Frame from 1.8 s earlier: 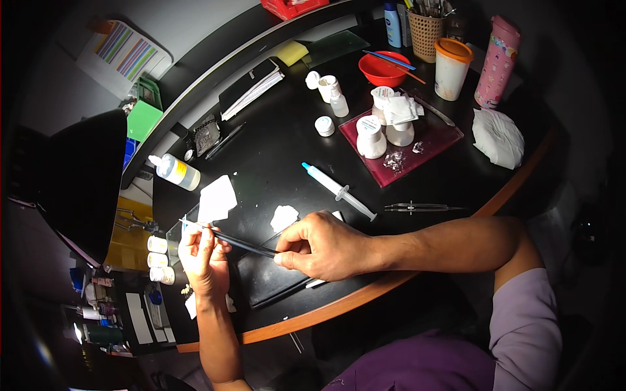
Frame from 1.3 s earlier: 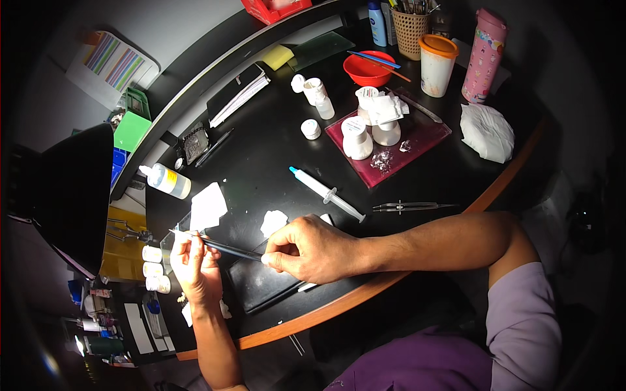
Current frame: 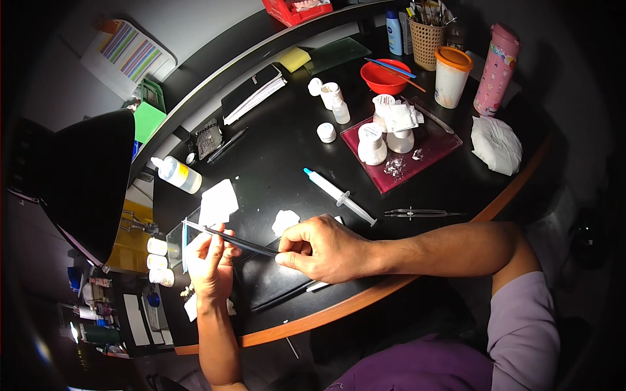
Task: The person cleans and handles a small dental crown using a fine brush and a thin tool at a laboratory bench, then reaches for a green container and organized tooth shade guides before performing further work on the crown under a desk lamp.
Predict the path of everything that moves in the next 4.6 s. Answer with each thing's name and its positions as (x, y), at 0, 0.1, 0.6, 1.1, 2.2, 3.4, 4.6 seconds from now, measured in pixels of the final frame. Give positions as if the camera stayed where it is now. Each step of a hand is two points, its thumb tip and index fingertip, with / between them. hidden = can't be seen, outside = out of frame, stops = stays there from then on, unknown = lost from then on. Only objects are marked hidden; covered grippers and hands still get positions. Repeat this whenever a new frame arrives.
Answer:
pair of thin black brushes: (246, 244) (247, 245) (261, 245) (258, 242) (261, 243) (272, 233) (312, 215)
left hand: (216, 235)/(219, 223) (215, 234)/(219, 223) (224, 228)/(225, 226) (230, 230)/(230, 228) (231, 232)/(231, 223) (253, 221)/(257, 217) (203, 364)/(196, 362)
right hand: (281, 256)/(287, 256) (281, 256)/(287, 255) (285, 247)/(286, 253) (290, 246)/(285, 245) (290, 246)/(285, 246) (291, 245)/(286, 238) (323, 222)/(320, 214)

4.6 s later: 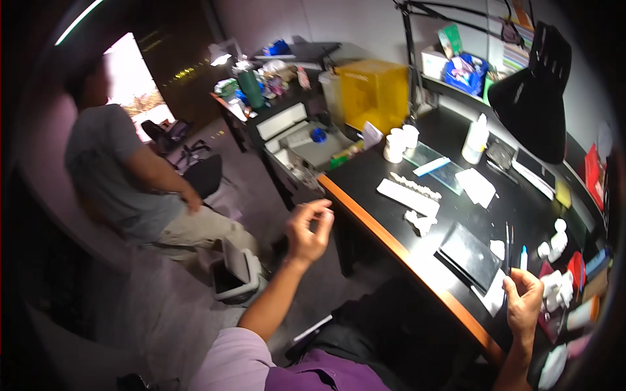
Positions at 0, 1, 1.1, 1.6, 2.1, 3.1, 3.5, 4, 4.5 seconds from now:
pair of thin black brushes: (508, 266) (513, 303) (511, 301) (507, 305) (510, 307) (496, 305) (494, 305) (494, 301) (492, 310)
green plastic bin with paper slip: (354, 152) hidden hidden (335, 152) (341, 149) (348, 150) (504, 181) (541, 114) (547, 121)
dental cast on brass articulator: hidden hidden hidden hidden (337, 144) (345, 125) (510, 154) (542, 92) (547, 102)
left hand: (329, 210)/(328, 201) (361, 164)/(362, 145) (356, 164)/(355, 144) (342, 159)/(338, 140) (339, 156)/(333, 131) (345, 149)/(353, 108) (508, 183)/(509, 132) (550, 115)/(536, 73) (555, 122)/(540, 84)
right hand: (506, 276)/(509, 271) (508, 311)/(521, 299) (506, 307)/(518, 296) (500, 312)/(510, 303) (500, 319)/(509, 310) (491, 306)/(498, 298) (489, 306)/(495, 299) (488, 307)/(495, 297) (486, 314)/(494, 303)

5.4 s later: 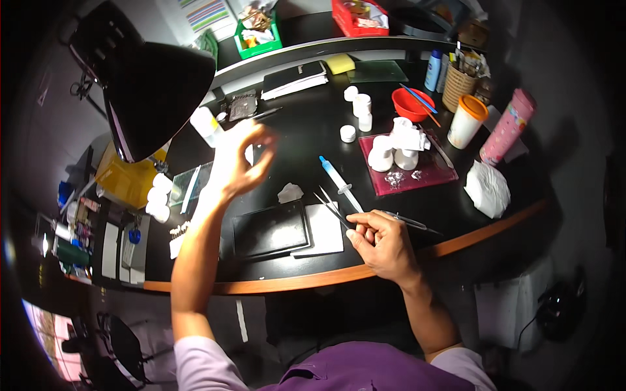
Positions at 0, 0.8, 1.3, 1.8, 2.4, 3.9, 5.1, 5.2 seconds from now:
pair of thin black brushes: (342, 218) (274, 219) (271, 222) (279, 238) stops
left hand: (269, 146)/(272, 136) (215, 163)/(222, 162) (215, 162)/(221, 162) (224, 168)/(227, 170) (219, 164)/(215, 168) (219, 166)/(214, 172) stops
right hand: (352, 231)/(351, 217) (284, 222)/(291, 218) (278, 219)/(289, 218) (273, 189)/(285, 188) (274, 193)/(289, 197) (269, 200)/(285, 203) stops

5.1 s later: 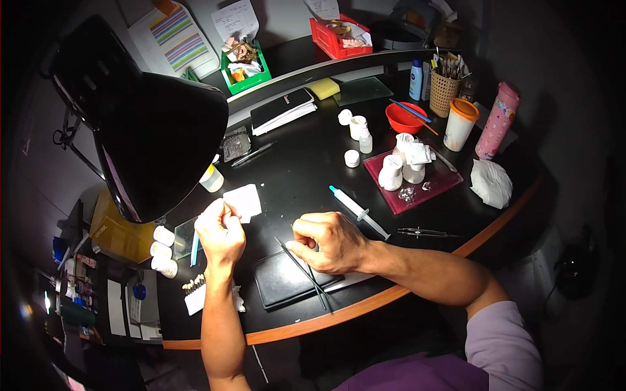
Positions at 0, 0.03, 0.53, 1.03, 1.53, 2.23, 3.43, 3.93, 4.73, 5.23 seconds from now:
dental cast on brass articulator: (242, 52) (242, 52) (242, 52) (242, 52) (242, 52) (242, 52) hidden hidden (262, 198) (261, 207)
left hand: (227, 212)/(226, 220) (228, 212)/(226, 220) (229, 211)/(232, 218) (228, 211)/(228, 216) (223, 213)/(226, 219) (251, 217)/(253, 217) (272, 215)/(267, 219) (260, 212)/(257, 214) (246, 183)/(270, 176) (236, 179)/(257, 196)

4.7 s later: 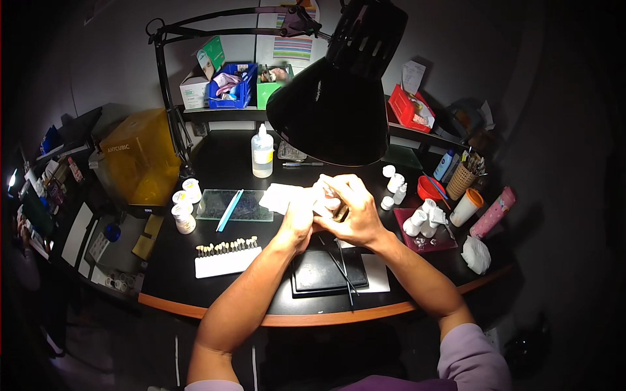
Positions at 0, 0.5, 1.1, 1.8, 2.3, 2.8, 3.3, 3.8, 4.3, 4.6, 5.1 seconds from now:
dental cast on brass articulator: (327, 199) (316, 207) (306, 204) (300, 196) (295, 193) (300, 194) (301, 199) (304, 197) (331, 157) (347, 74) (342, 75)
left hand: (320, 182)/(334, 187) (310, 175)/(316, 197) (304, 179)/(305, 194) (301, 176)/(296, 178) (285, 165)/(286, 162) (288, 170)/(285, 165) (295, 188)/(294, 175) (286, 170)/(309, 176) (315, 138)/(323, 134) (353, 80)/(350, 47) (342, 84)/(351, 63)
right hand: (321, 214)/(325, 174) (321, 186)/(314, 179) (313, 195)/(315, 180) (321, 191)/(329, 185) (319, 195)/(314, 191) (320, 196)/(317, 193) (340, 166)/(340, 161) (340, 162)/(339, 160) (359, 220)/(362, 216) (349, 236)/(354, 227) (350, 240)/(353, 229)

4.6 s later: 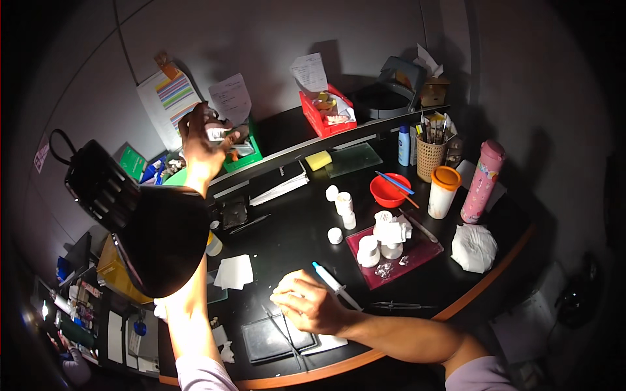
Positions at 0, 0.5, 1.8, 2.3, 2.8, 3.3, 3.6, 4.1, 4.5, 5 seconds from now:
dental cast on brass articulator: (217, 132) (233, 122) (229, 129) (233, 134) stops
small white dental crown: hidden hidden hidden (286, 267) (275, 286) (279, 295) stops
left hand: (229, 132)/(205, 102) (241, 129)/(235, 104) (238, 145)/(235, 109) (235, 238)/(234, 223) (269, 293)/(265, 282) (277, 295)/(275, 288) stops
right hand: (278, 303)/(275, 297) (281, 307)/(274, 299) (286, 294)/(281, 287) (290, 273)/(286, 238) (281, 287)/(280, 250) (284, 296)/(281, 291) stops

